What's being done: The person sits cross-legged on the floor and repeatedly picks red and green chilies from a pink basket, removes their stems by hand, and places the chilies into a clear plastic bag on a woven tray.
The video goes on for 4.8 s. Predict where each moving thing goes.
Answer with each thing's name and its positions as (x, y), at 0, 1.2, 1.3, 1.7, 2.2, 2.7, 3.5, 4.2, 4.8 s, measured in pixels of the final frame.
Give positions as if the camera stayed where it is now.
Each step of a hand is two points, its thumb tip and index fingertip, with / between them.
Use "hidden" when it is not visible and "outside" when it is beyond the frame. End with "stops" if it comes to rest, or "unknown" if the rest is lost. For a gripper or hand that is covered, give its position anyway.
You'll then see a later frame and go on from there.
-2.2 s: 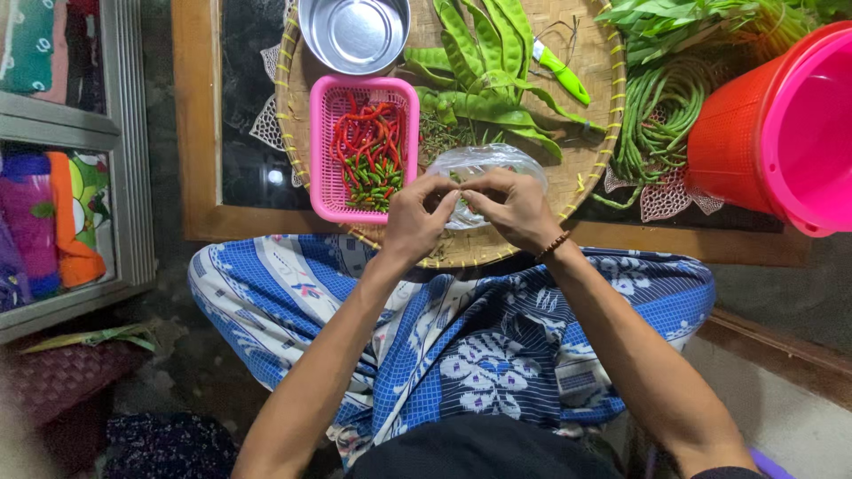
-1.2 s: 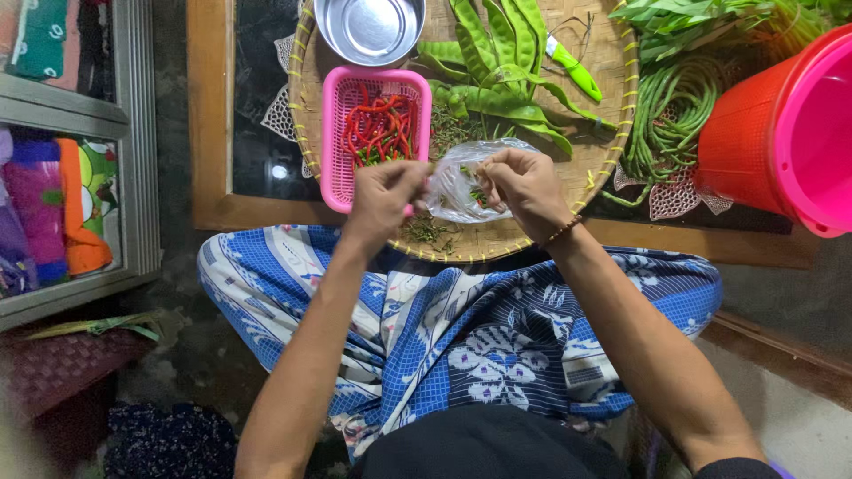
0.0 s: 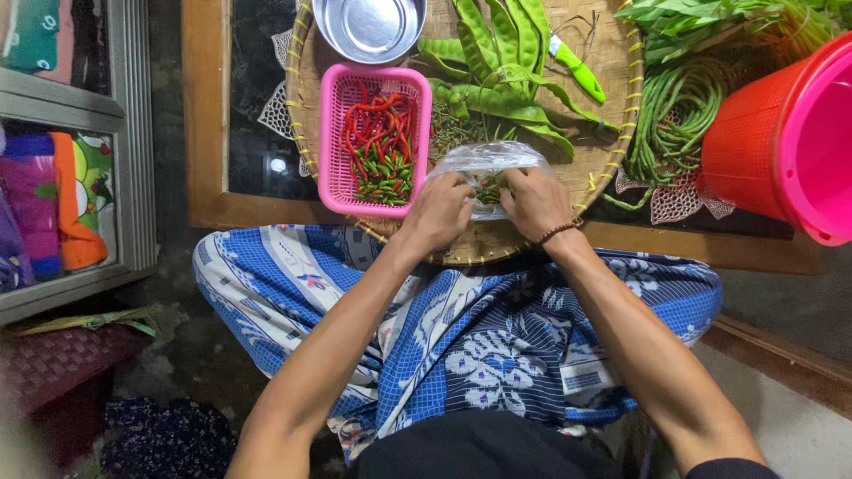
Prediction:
left hand: (471, 204)/(473, 194) (425, 195)/(430, 185) (423, 200)/(428, 181) (434, 204)/(434, 193) (442, 190)/(445, 188) (373, 166)/(349, 134) (465, 235)/(459, 221) (478, 212)/(472, 194) (471, 184)/(471, 178)
right hand: (501, 191)/(504, 182) (448, 193)/(443, 194) (442, 194)/(437, 194) (442, 200)/(447, 203) (442, 186)/(448, 190) (457, 232)/(454, 226) (497, 203)/(499, 185) (491, 200)/(498, 188) (475, 194)/(483, 175)

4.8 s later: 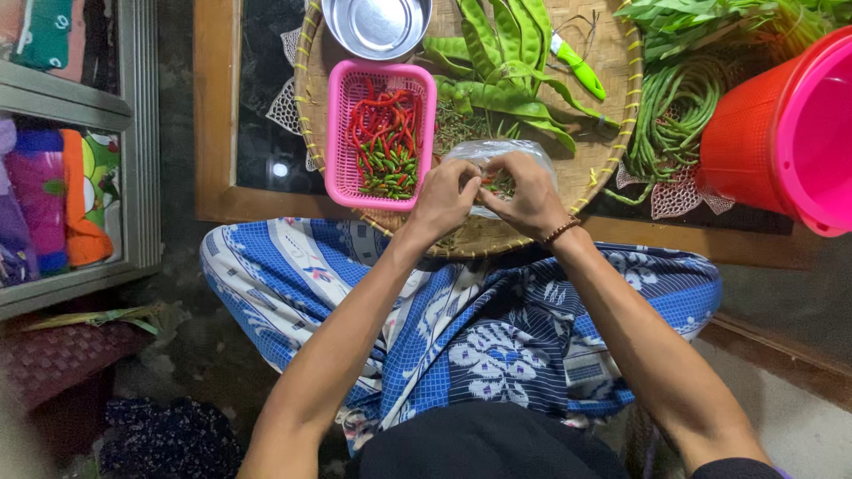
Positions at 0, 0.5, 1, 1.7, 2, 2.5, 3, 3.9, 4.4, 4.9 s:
small orange-red chili: hidden (458, 166) (433, 179) hidden hidden hidden hidden hidden hidden hidden
left hand: (477, 180)/(477, 175) (457, 172)/(455, 169) (430, 181)/(435, 179) (435, 213)/(433, 208) (461, 191)/(465, 185) (462, 198)/(463, 194) (462, 195)/(457, 189) (393, 185)/(398, 182) (446, 210)/(447, 202) (464, 188)/(475, 176)
right hand: (482, 190)/(490, 171) (466, 177)/(464, 167) (441, 186)/(435, 178) (433, 177)/(430, 167) (477, 188)/(477, 183) (492, 202)/(490, 178) (469, 197)/(470, 188) (442, 174)/(438, 170) (457, 175)/(457, 175) (493, 197)/(492, 188)

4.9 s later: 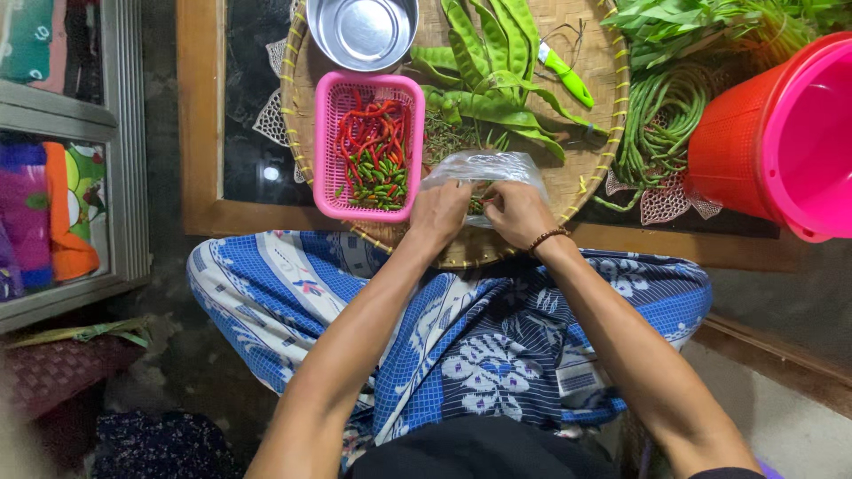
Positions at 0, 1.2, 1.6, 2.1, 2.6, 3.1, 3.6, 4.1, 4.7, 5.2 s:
small green chili: hidden hidden hidden hidden hidden (476, 189) (447, 194) hidden hidden hidden
left hand: (461, 196)/(472, 183) (438, 222)/(442, 208) (376, 180)/(372, 147) (454, 204)/(458, 196) (457, 194)/(461, 176) (474, 195)/(474, 191) (440, 188)/(445, 192) (426, 231)/(429, 230) (452, 197)/(457, 189) (461, 190)/(456, 174)
right hand: (490, 205)/(488, 196) (464, 204)/(469, 218) (458, 246)/(459, 237) (464, 184)/(462, 171) (470, 187)/(478, 178) (481, 198)/(481, 190) (460, 200)/(452, 193) (426, 175)/(415, 156) (464, 176)/(458, 166) (468, 183)/(474, 176)

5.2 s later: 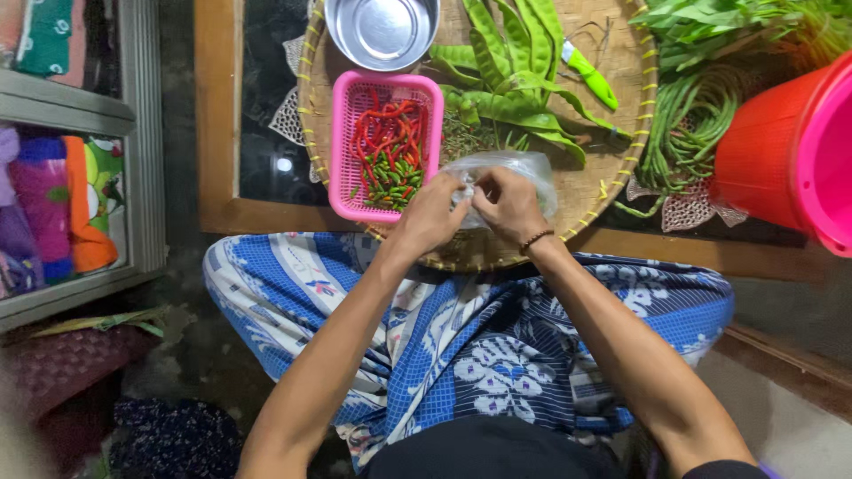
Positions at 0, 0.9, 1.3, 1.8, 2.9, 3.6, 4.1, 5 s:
clear plastic bag of chilies: (499, 180) (467, 199) (467, 199) (485, 191) (497, 185) (508, 199) (491, 185) (496, 189)
left hand: (468, 199)/(463, 183) (445, 203)/(450, 206) (412, 212)/(417, 221) (473, 199)/(473, 196) (461, 189)/(460, 188) (418, 172)/(424, 177) (494, 207)/(491, 195) (500, 203)/(500, 187)
right hand: (475, 192)/(481, 185) (461, 211)/(458, 205) (416, 182)/(416, 169) (487, 199)/(493, 195) (468, 195)/(475, 184) (442, 162)/(437, 136) (518, 196)/(512, 184) (511, 206)/(512, 200)

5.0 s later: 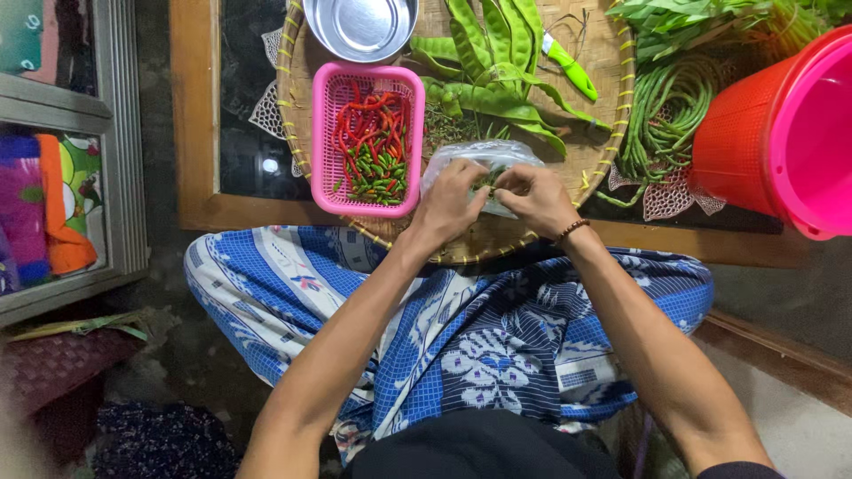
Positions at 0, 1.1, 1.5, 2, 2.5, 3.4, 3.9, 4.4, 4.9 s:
small green chili: (490, 189) (403, 190) (404, 185) hidden hidden hidden hidden hidden hidden
small green chili: hidden hidden hidden hidden hidden hidden (475, 189) (444, 187) (416, 201)
left hand: (486, 191)/(486, 174) (398, 190)/(398, 185) (397, 191)/(391, 183) (371, 178)/(367, 163) (464, 215)/(476, 200) (462, 220)/(454, 211) (471, 193)/(471, 187) (438, 191)/(439, 188) (415, 201)/(412, 200)
right hand: (498, 194)/(499, 188) (410, 203)/(412, 195) (415, 182)/(416, 187) (440, 182)/(441, 196) (485, 197)/(493, 193) (485, 198)/(489, 188) (477, 196)/(480, 190) (453, 194)/(453, 185) (422, 203)/(418, 195)

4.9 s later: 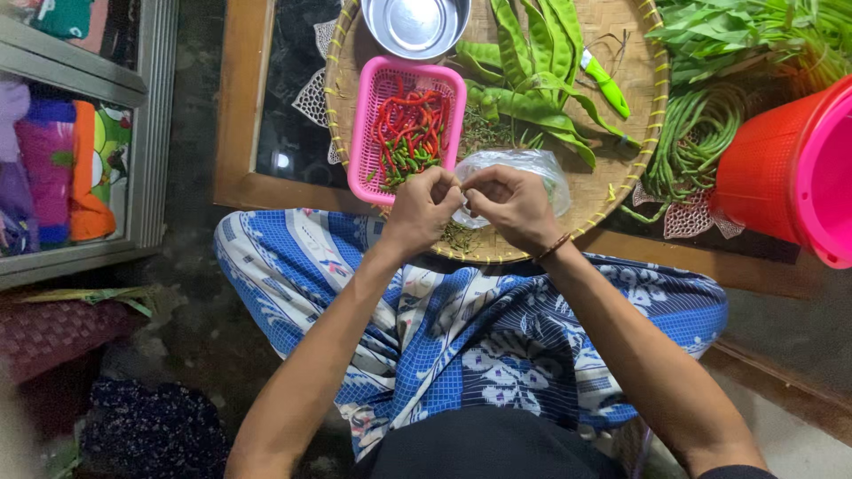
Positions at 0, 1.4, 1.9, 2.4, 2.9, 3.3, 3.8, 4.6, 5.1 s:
left hand: (460, 192)/(456, 192) (497, 219)/(495, 195) (503, 188)/(497, 184) (462, 170)/(461, 167) (449, 175)/(450, 168) (488, 216)/(486, 211) (492, 221)/(490, 214) (492, 188)/(491, 182) (483, 197)/(483, 193)
right hand: (469, 195)/(465, 187) (520, 195)/(519, 189) (507, 194)/(508, 185) (489, 176)/(487, 177) (502, 223)/(499, 219) (524, 204)/(519, 196) (508, 204)/(513, 186) (500, 202)/(502, 188) (492, 199)/(495, 189)

